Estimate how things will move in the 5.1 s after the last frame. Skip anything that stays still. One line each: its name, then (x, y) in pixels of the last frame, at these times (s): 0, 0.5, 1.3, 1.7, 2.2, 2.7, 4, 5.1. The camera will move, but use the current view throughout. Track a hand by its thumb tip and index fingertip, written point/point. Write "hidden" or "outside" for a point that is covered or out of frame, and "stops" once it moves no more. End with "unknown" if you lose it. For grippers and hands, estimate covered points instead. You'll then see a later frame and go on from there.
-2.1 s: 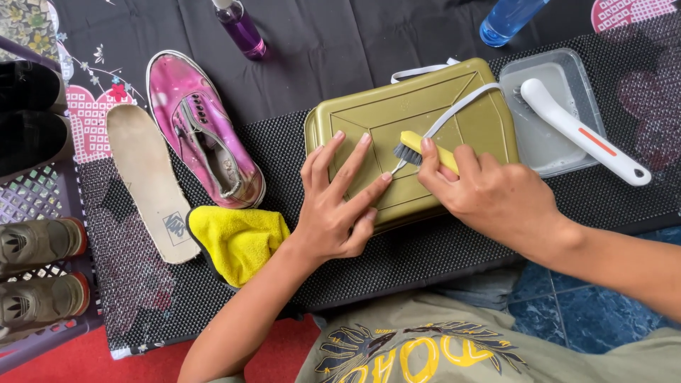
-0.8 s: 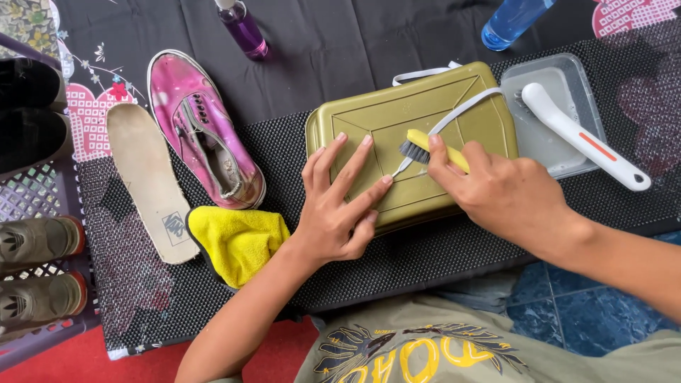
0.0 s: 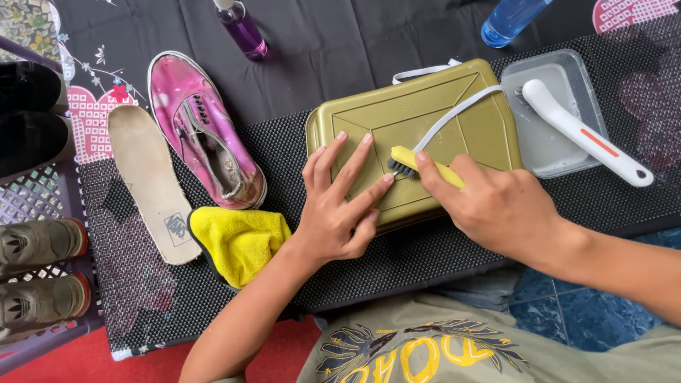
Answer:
yellow scrub brush: (422, 166) (428, 148) (443, 161) (429, 171) (401, 195) (436, 166) (429, 176) (399, 192)
left hand: (378, 214)/(392, 175) (372, 216)/(388, 178) (422, 127)/(434, 135) (420, 118)/(432, 136) (421, 119)/(429, 138) (423, 119)/(432, 138) (418, 120)/(429, 138) (416, 118)/(426, 140)
right hand: (455, 180)/(423, 149) (461, 160)/(433, 136) (455, 177)/(429, 147) (446, 193)/(425, 157) (414, 218)/(396, 183) (455, 190)/(436, 156) (447, 199)/(429, 165) (416, 213)/(402, 183)

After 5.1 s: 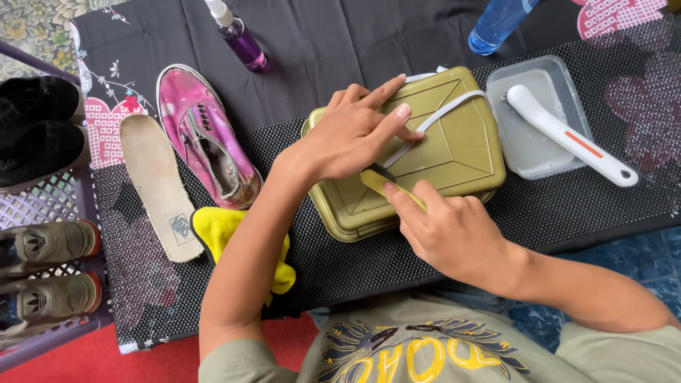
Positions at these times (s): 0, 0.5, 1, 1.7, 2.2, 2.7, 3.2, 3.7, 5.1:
yellow scrub brush: (389, 188) (409, 173) (402, 179) (393, 190) (405, 171) (385, 192) (412, 183) (406, 180) (515, 194)
left hand: (402, 115)/(417, 138) (401, 115)/(416, 139) (399, 119)/(413, 138) (396, 121)/(411, 138) (398, 123)/(412, 137) (398, 123)/(411, 139) (397, 122)/(412, 138) (398, 122)/(412, 139) (386, 151)/(419, 142)
right hand: (407, 209)/(391, 179) (432, 192)/(416, 165) (421, 201)/(405, 168) (418, 205)/(404, 176) (428, 193)/(408, 157) (404, 212)/(388, 179) (430, 199)/(418, 172) (424, 204)/(405, 172) (514, 214)/(511, 178)

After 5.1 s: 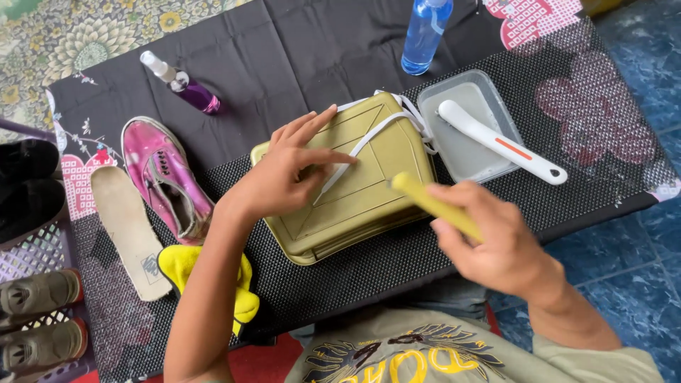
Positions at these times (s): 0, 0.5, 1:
yellow scrub brush: (434, 204) (480, 170) (470, 159)
left hand: (321, 173)/(352, 162) (323, 179)/(346, 168) (331, 173)/(335, 167)
right hand: (438, 223)/(426, 189) (488, 189)/(486, 159) (478, 177)/(477, 149)

